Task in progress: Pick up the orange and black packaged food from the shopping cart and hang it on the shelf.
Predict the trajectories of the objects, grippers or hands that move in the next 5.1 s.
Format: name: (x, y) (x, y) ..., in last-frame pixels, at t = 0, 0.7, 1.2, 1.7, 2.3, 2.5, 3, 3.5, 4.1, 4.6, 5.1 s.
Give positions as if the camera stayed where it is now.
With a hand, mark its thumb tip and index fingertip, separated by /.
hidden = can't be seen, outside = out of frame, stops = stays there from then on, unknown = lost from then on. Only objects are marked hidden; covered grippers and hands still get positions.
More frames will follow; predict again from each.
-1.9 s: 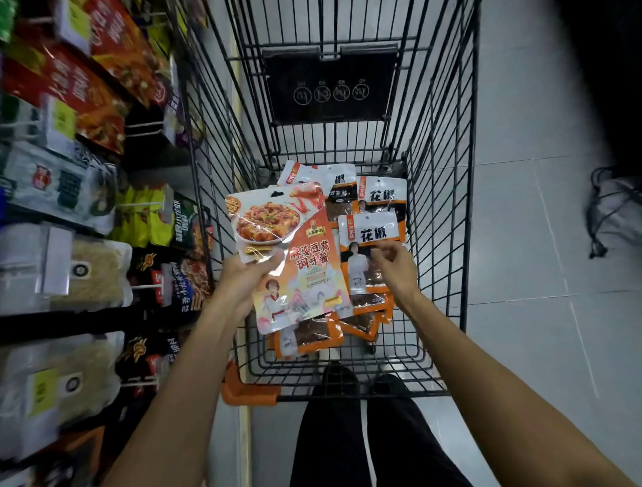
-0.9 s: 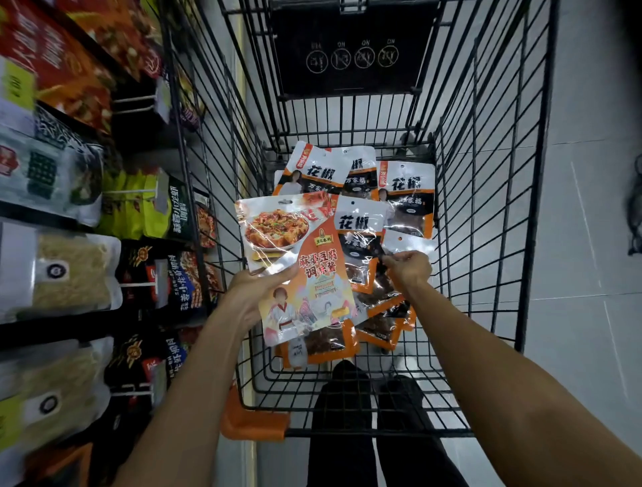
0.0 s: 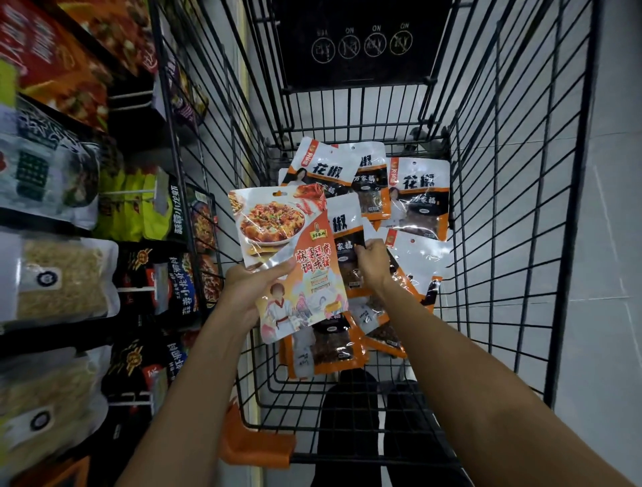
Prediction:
orange and white mapo tofu sauce packet: (289, 261) (288, 252) (210, 286) hidden hidden hidden hidden hidden hidden hidden hidden
orange and black peppercorn packet: (343, 241) (376, 250) (447, 187) hidden hidden hidden hidden hidden hidden hidden hidden
left hand: (297, 265)/(287, 267) (302, 258)/(285, 255) (240, 293)/(216, 250) unknown
right hand: (358, 247)/(358, 249) (376, 255)/(377, 249) (438, 199)/(430, 185) unknown

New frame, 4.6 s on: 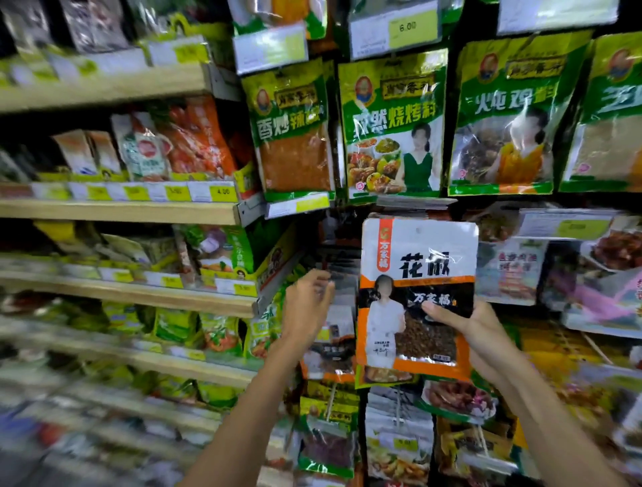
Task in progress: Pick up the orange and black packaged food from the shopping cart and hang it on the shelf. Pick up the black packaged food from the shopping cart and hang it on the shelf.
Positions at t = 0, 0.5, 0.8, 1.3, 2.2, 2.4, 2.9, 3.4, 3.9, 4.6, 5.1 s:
orange and black peppercorn packet: (416, 297) (313, 296) (314, 285) (307, 269) (318, 248) (324, 243) (331, 252) stops
left hand: (330, 278)/(325, 272) (231, 219)/(228, 201) (236, 212)/(231, 197) (231, 210)/(224, 199) (231, 209)/(226, 199) (231, 210)/(225, 200) (234, 233)/(235, 222) outside outside outside outside
right hand: (421, 306)/(422, 291) (308, 300)/(326, 286) (309, 291)/(328, 275) (301, 277)/(321, 262) (316, 253)/(327, 246) (320, 249)/(336, 241) (330, 296)/(349, 285) outside outside outside outside

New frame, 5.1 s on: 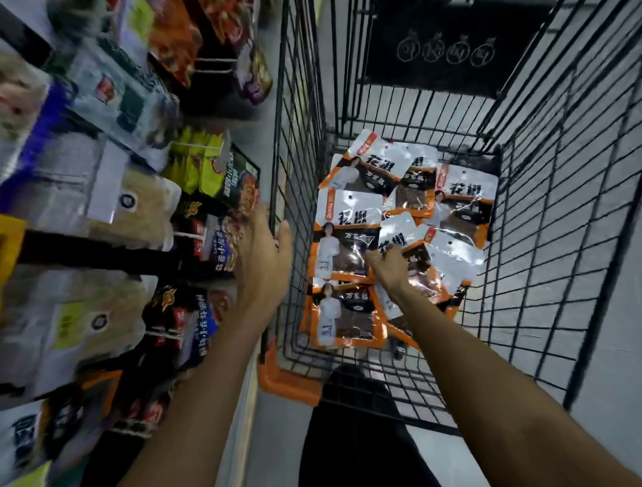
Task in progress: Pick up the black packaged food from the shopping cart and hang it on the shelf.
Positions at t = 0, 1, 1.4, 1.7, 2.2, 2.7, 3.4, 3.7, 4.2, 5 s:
orange and black peppercorn packet: (345, 236) (409, 220) (352, 234) (342, 232) (339, 233) (341, 211) hidden hidden hidden hidden
orange and black peppercorn packet: (403, 251) (403, 251) (403, 251) (395, 265) (390, 270) (469, 213) hidden hidden hidden hidden
left hand: (281, 218)/(266, 199) (399, 221)/(369, 205) (349, 241)/(339, 246) (340, 238)/(331, 244) (336, 239)/(327, 251) (332, 214)/(319, 213) unknown
right hand: (365, 252)/(381, 250) (440, 247)/(425, 244) (436, 268)/(436, 267) (409, 273)/(435, 262) (398, 274)/(402, 276) (481, 229)/(490, 228) unknown

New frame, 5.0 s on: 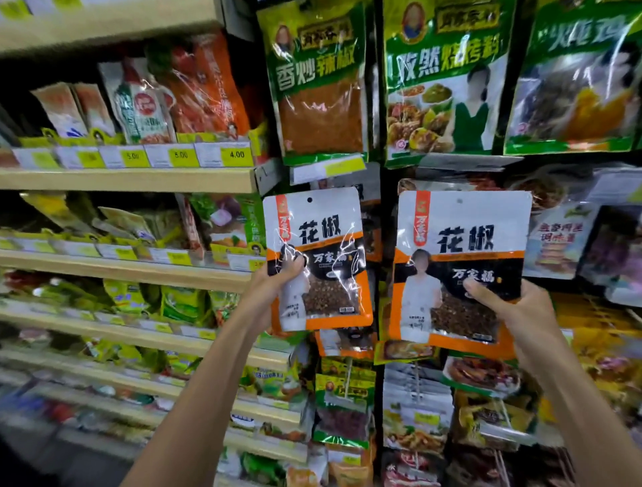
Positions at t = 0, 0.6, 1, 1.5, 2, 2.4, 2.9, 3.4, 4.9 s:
orange and black peppercorn packet: (318, 260) (308, 233) (308, 231) (318, 225) (263, 218) (263, 218) (263, 218) hidden hidden
orange and black peppercorn packet: (459, 272) (424, 270) (426, 274) (417, 270) (384, 265) (362, 263) (346, 250) (332, 235) (328, 212)
left hand: (307, 258)/(294, 256) (323, 233)/(325, 228) (328, 234)/(327, 228) (333, 222)/(327, 218) (282, 228)/(277, 219) (246, 167)/(241, 151) (245, 177)/(236, 163) (243, 179)/(236, 163) (311, 272)/(318, 266)
right hand: (465, 281)/(468, 266) (432, 286)/(436, 277) (434, 287)/(441, 279) (424, 283)/(433, 272) (392, 273)/(397, 268) (371, 271)/(377, 262) (357, 259)/(365, 249) (343, 243)/(349, 237) (405, 323)/(407, 313)

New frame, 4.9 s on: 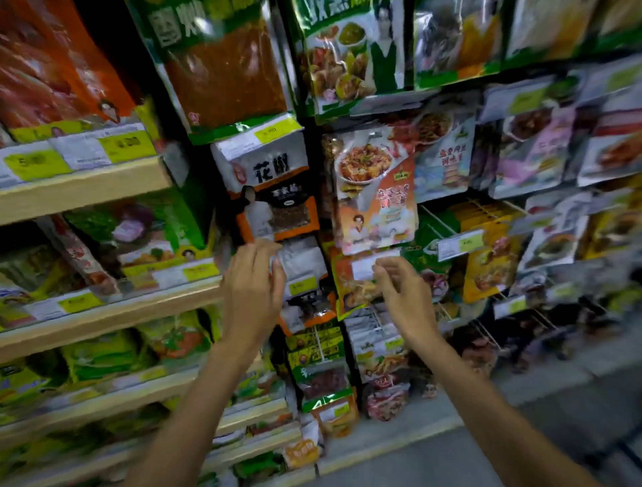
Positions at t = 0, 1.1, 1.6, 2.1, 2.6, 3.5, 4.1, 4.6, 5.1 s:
left hand: (275, 254)/(276, 247) outside outside outside outside outside outside outside outside
right hand: (375, 269)/(371, 260) outside outside outside outside outside outside outside outside

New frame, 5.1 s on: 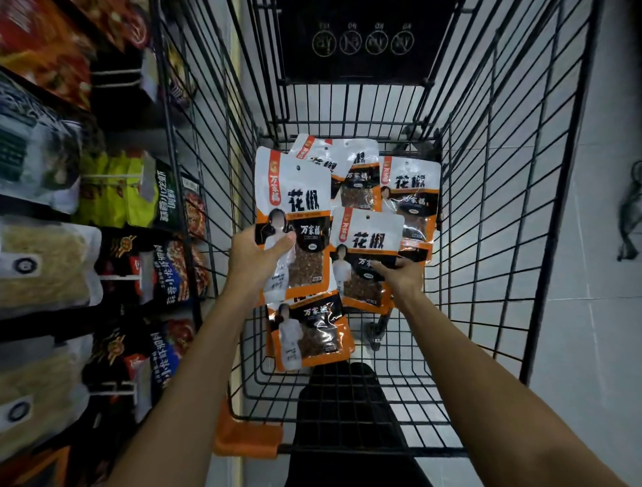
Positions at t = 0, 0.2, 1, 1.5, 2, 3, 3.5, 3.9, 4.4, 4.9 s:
orange and black peppercorn packet: (293, 225) (289, 227) (249, 252) hidden hidden hidden hidden hidden hidden hidden
orange and black peppercorn packet: (364, 258) (363, 262) (455, 270) hidden hidden hidden hidden hidden hidden hidden
left hand: (293, 232)/(287, 234) (290, 235)/(285, 238) (241, 271)/(207, 247) unknown
right hand: (370, 262)/(379, 267) (360, 266)/(368, 264) (430, 269)/(436, 252) unknown

